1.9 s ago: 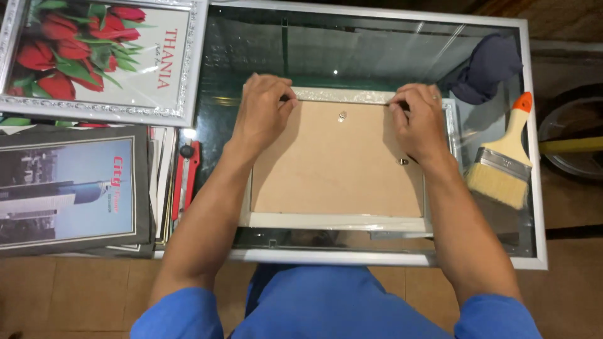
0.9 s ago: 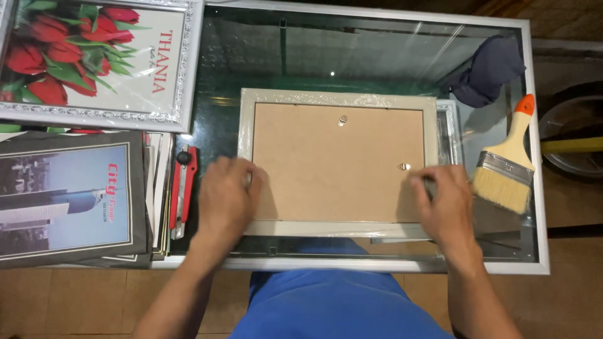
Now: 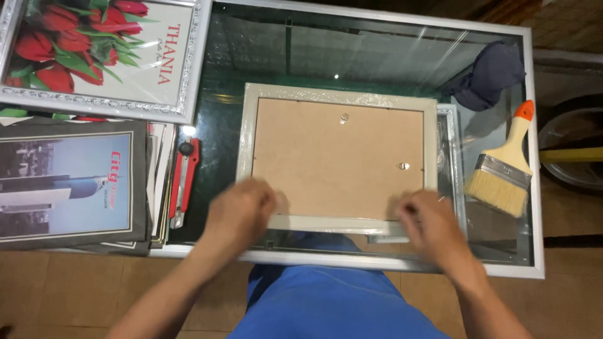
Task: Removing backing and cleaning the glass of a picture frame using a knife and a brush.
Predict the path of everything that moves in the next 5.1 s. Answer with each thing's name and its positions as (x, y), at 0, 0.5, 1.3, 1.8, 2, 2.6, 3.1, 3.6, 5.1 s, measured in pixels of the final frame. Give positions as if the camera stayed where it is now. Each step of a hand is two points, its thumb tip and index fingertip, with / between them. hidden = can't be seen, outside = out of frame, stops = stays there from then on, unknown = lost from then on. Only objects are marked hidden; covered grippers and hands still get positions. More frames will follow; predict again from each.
left hand: (277, 200)/(267, 203) (251, 158)/(244, 164) (285, 95)/(287, 93) (280, 93)/(283, 96) (249, 123)/(248, 120) (244, 152)/(247, 159) (286, 211)/(285, 209) (276, 208)/(273, 211) (231, 78)/(234, 74)
right hand: (397, 211)/(399, 210) (421, 166)/(425, 173) (386, 102)/(392, 103) (396, 100)/(396, 103) (419, 136)/(428, 140) (429, 160)/(427, 165) (381, 220)/(382, 217) (392, 217)/(393, 216) (335, 119)/(335, 109)

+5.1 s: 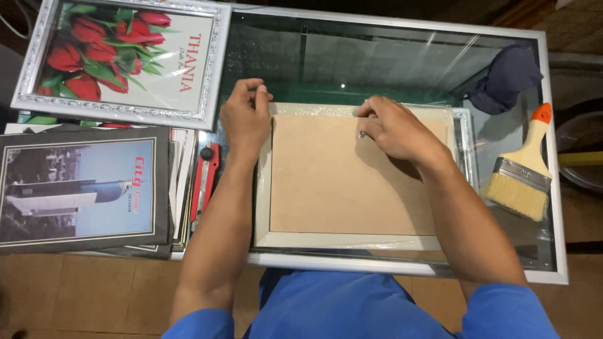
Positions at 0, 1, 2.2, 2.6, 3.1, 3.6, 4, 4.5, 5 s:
brown backing board: (358, 175) (371, 23) (347, 65) stops
clear plastic film: hidden (334, 169) (339, 172) (365, 75) (340, 89) stops
left hand: (260, 90)/(263, 86) (278, 103)/(274, 98) (282, 101)/(277, 99) (270, 91)/(271, 92) (289, 112)/(287, 90) (292, 114)/(286, 91) (291, 113)/(286, 92) (291, 114)/(277, 80) (289, 115)/(275, 82)
right hand: (362, 130)/(362, 120) outside (356, 201)/(361, 199) (444, 30)/(444, 26) (360, 146)/(342, 127) (435, 58)/(464, 41) (361, 75)/(381, 57) (428, 138)/(429, 125) (446, 141)/(442, 124)

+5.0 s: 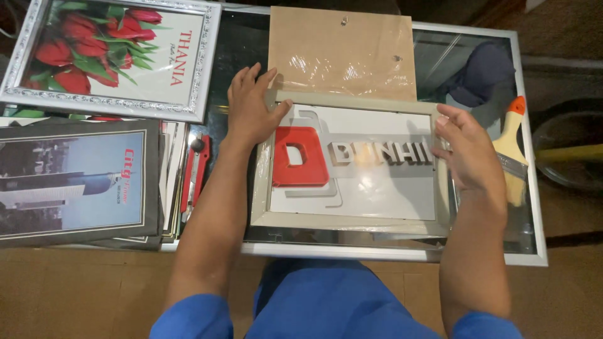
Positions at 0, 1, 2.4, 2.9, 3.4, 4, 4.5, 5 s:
Dunhill printed sheet: (352, 162) (348, 164) (502, 200) hidden hidden hidden hidden hidden
paintbrush with orange-tipped handle: (511, 151) (511, 151) (511, 151) (511, 151) (511, 151) (511, 151) (515, 155) (515, 128)
left hand: (286, 104)/(273, 72) (288, 108)/(273, 75) (285, 107)/(276, 92) (290, 110)/(278, 96) (288, 108)/(278, 95) (291, 112)/(280, 99) (284, 114)/(273, 100) (282, 111)/(272, 105)
right hand: (440, 124)/(435, 110) (464, 126)/(448, 112) (576, 279)/(572, 257) unknown

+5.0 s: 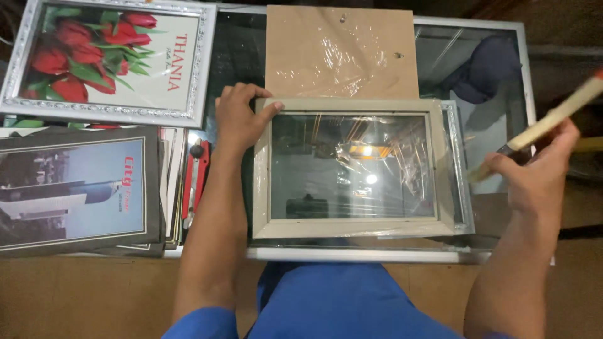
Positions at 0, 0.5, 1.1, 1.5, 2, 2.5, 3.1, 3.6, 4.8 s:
paintbrush with orange-tipped handle: (532, 134) (306, 122) (389, 129) (296, 149) (402, 164) (363, 172) (409, 130) (378, 125) (319, 149)
left hand: (278, 103)/(268, 97) (274, 95)/(270, 96) (273, 93)/(269, 93) (273, 92)/(269, 93) (271, 91)/(267, 93) (272, 95)/(267, 93) (273, 96)/(268, 94) (274, 95)/(270, 95) (324, 132)/(315, 116)
right hand: (492, 157)/(553, 115) (288, 164)/(300, 112) (348, 171)/(370, 121) (294, 160)/(289, 149) (401, 169)/(395, 163) (356, 179)/(354, 158) (406, 148)/(403, 133) (377, 133)/(364, 117) (412, 101)/(410, 84)

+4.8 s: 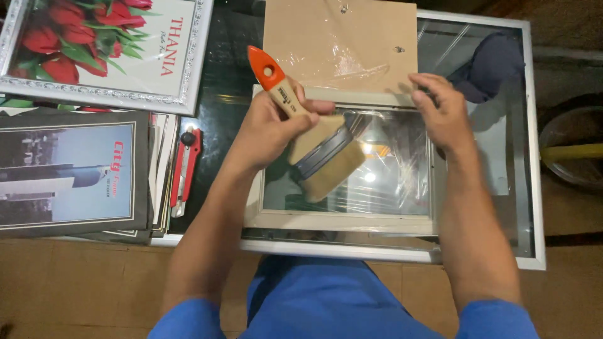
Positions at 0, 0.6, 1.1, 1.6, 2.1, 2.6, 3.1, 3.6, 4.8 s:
paintbrush with orange-tipped handle: (309, 134) (299, 110) (401, 109) (237, 112) (377, 133) (313, 116) (318, 123) (416, 142) (317, 155)
cream picture frame with glass: (344, 160) (346, 161) (350, 157) (353, 159) (356, 157) (355, 157) (358, 159) (353, 157) (352, 155)
left hand: (318, 122)/(310, 105) (308, 103)/(302, 91) (408, 111)/(406, 101) (255, 112)/(254, 105) (385, 131)/(384, 119) (322, 121)/(317, 109) (323, 122)/(321, 115) (416, 148)/(413, 139) (325, 150)/(323, 142)
right hand: (410, 94)/(409, 78) (427, 85)/(414, 86) (429, 95)/(418, 87) (429, 96)/(416, 88) (445, 83)/(424, 84) (450, 83)/(430, 87) (451, 86)/(431, 90) (451, 82)/(432, 87) (410, 105)/(416, 90)

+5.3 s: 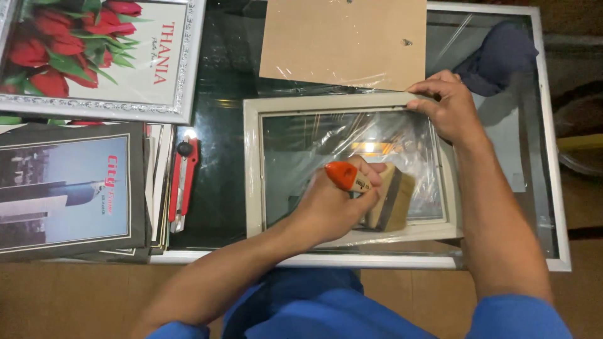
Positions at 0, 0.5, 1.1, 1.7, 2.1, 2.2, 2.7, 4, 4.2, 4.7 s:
paintbrush with orange-tipped handle: (372, 190) (266, 184) (239, 178) (364, 169) (303, 146) (377, 137) (222, 135) (380, 110) (270, 103) (300, 211)
left hand: (377, 195)/(377, 185) (278, 182)/(273, 173) (248, 174)/(247, 167) (367, 170)/(369, 159) (314, 144)/(314, 136) (381, 140)/(379, 130) (238, 134)/(236, 128) (378, 107)/(377, 97) (275, 100)/(274, 93) (287, 222)/(313, 212)
right hand: (408, 108)/(412, 94) (409, 107)/(413, 94) (411, 106)/(412, 93) (409, 109)/(413, 95) (407, 108)/(412, 94) (408, 107)/(412, 93) (411, 108)/(411, 95) (421, 107)/(415, 92) (414, 106)/(415, 92) (414, 105)/(413, 92)

